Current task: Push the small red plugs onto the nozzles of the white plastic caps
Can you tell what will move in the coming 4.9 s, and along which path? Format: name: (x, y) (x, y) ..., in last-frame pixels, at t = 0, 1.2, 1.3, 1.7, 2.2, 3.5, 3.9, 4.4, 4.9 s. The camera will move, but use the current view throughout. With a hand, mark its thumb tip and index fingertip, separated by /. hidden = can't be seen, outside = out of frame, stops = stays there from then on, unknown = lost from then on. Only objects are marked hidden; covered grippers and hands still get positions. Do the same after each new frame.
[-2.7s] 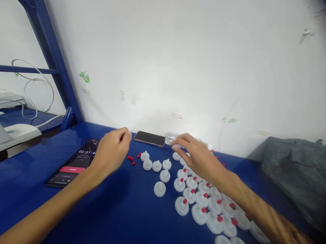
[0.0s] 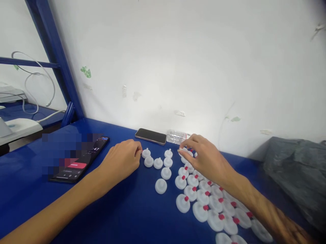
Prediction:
white plastic nozzle cap: (183, 152) (175, 160) stops
white plastic nozzle cap: hidden (192, 157) (189, 160) (172, 168) (186, 155) (176, 171) stops
small red plug: hidden (186, 154) (183, 157) (164, 166) hidden hidden hidden hidden hidden
white plastic nozzle cap: (181, 182) (181, 182) (181, 182) (181, 182) (181, 182) (181, 181) (182, 170) (171, 173) (173, 170)
small red plug: (183, 178) (183, 178) (183, 178) (183, 178) (183, 178) (184, 177) (177, 169) hidden hidden
left hand: (138, 151)/(139, 158) (150, 149)/(141, 161) (158, 157)/(148, 168) (165, 168)/(161, 178) (155, 146)/(142, 164) (137, 162)/(140, 164) (154, 154)/(152, 159) (166, 168)/(158, 180) (170, 164)/(158, 180)
right hand: (181, 149)/(180, 151) (183, 158)/(183, 160) (182, 160)/(180, 160) (168, 179)/(168, 164) (183, 155)/(180, 156) (185, 178)/(188, 184) (181, 171)/(180, 170) (167, 181)/(168, 173) (170, 179)/(167, 162)

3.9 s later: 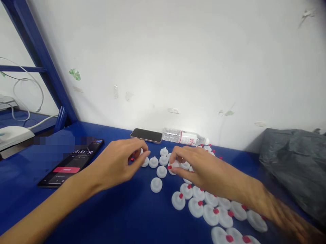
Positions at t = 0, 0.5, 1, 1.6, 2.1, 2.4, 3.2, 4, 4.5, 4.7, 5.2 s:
white plastic nozzle cap: (175, 167) (163, 171) (165, 168) (180, 165) (172, 171) (173, 176) (176, 188) stops
small red plug: (170, 167) hidden hidden (142, 174) hidden hidden hidden hidden hidden hidden hidden
white plastic nozzle cap: hidden hidden hidden hidden hidden hidden hidden (194, 182) (183, 198) (178, 184) (177, 225)
small red plug: hidden hidden hidden hidden hidden hidden hidden (188, 181) (159, 169) (151, 166) (135, 160)
left hand: (147, 153)/(146, 159) (159, 167)/(151, 179) (162, 163)/(150, 180) (145, 182)/(144, 182) (149, 190)/(150, 187) (150, 190)/(151, 180) (147, 173)/(147, 163) (159, 174)/(157, 167) (177, 206)/(173, 202) (171, 180)/(166, 182) (140, 167)/(137, 161)
right hand: (174, 169)/(173, 168) (160, 180)/(161, 172) (163, 177)/(159, 161) (175, 165)/(174, 165) (173, 179)/(174, 183) (174, 167)/(176, 174) (199, 172)/(188, 174) (187, 188)/(185, 182) (168, 216)/(174, 197) (177, 199)/(175, 181) (168, 231)/(170, 231)

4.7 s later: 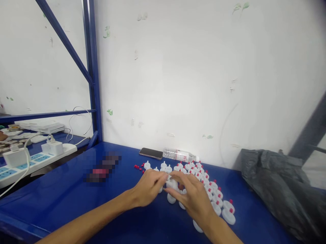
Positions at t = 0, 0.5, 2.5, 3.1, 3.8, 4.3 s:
white plastic nozzle cap: (172, 184) (169, 203) (151, 201) stops
small red plug: (155, 171) (144, 168) hidden hidden hidden hidden
white plastic nozzle cap: hidden hidden (178, 179) (165, 199) stops
white plastic nozzle cap: hidden hidden hidden hidden (180, 183) (172, 192)
left hand: (167, 180)/(164, 183) (147, 173)/(145, 170) (161, 169)/(157, 174) (143, 176)/(143, 169) (158, 173)/(155, 176) unknown
right hand: (169, 188)/(168, 177) (162, 200)/(163, 202) (176, 180)/(174, 174) (167, 195)/(165, 193) (177, 181)/(175, 182) (168, 189)/(168, 179)

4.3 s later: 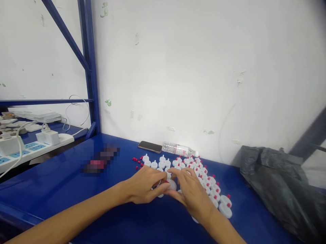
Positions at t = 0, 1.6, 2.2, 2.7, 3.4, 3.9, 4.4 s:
white plastic nozzle cap: (171, 186) (194, 162) (170, 189) stops
white plastic nozzle cap: hidden (181, 196) (181, 196) (178, 189) (174, 182) (171, 177) (184, 167)
small red plug: hidden (183, 191) (182, 187) (181, 184) (168, 181) hidden hidden
right hand: (167, 183)/(167, 173) (192, 163)/(189, 158) (171, 181)/(170, 180) (180, 184)/(180, 186) (171, 181)/(169, 177) (169, 181)/(168, 170) (184, 166)/(180, 159)

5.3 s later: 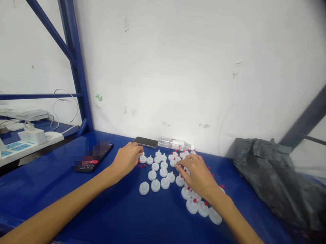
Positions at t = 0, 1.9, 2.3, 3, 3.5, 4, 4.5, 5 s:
white plastic nozzle cap: (180, 180) (173, 178) (168, 176) (164, 170) (186, 161) (175, 168) (170, 168) (170, 168)
small red plug: hidden (176, 176) (162, 173) hidden hidden (149, 163) hidden hidden
left hand: (143, 156)/(141, 151) (141, 148)/(145, 145) (163, 178)/(160, 174) (160, 159)/(150, 172) (144, 150)/(141, 155) (147, 165)/(148, 166) (140, 163)/(140, 166) (142, 162)/(143, 165)
right hand: (176, 166)/(175, 169) (173, 182)/(172, 177) (168, 180)/(164, 172) (170, 169)/(165, 163) (185, 160)/(181, 158) (176, 167)/(173, 169) (180, 163)/(176, 163) (182, 167)/(182, 171)

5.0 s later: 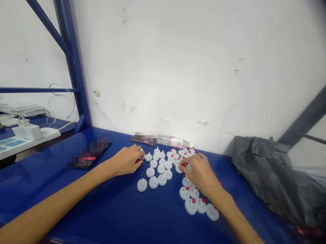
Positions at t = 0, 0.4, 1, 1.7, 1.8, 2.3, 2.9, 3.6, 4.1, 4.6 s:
white plastic nozzle cap: (180, 168) (177, 161) (165, 170) (176, 173) stops
small red plug: (181, 164) (174, 162) hidden hidden hidden hidden hidden hidden hidden hidden
white plastic nozzle cap: hidden hidden hidden hidden hidden (177, 163) (167, 169) (164, 169) (165, 171) (173, 159)
left hand: (140, 159)/(141, 161) (149, 156)/(147, 161) (155, 167)/(148, 174) (145, 164)/(144, 165) (144, 164)/(143, 165) (142, 156)/(140, 161) (159, 171)/(156, 167) (161, 174)/(157, 176) (160, 169)/(154, 174) (153, 148)/(144, 160)
right hand: (181, 164)/(180, 168) (176, 162)/(174, 160) (163, 172)/(163, 169) (173, 170)/(174, 174) (172, 169)/(174, 174) (176, 164)/(174, 165) (161, 176)/(160, 173) (168, 172)/(158, 180) (162, 173)/(158, 165) (177, 159)/(169, 153)

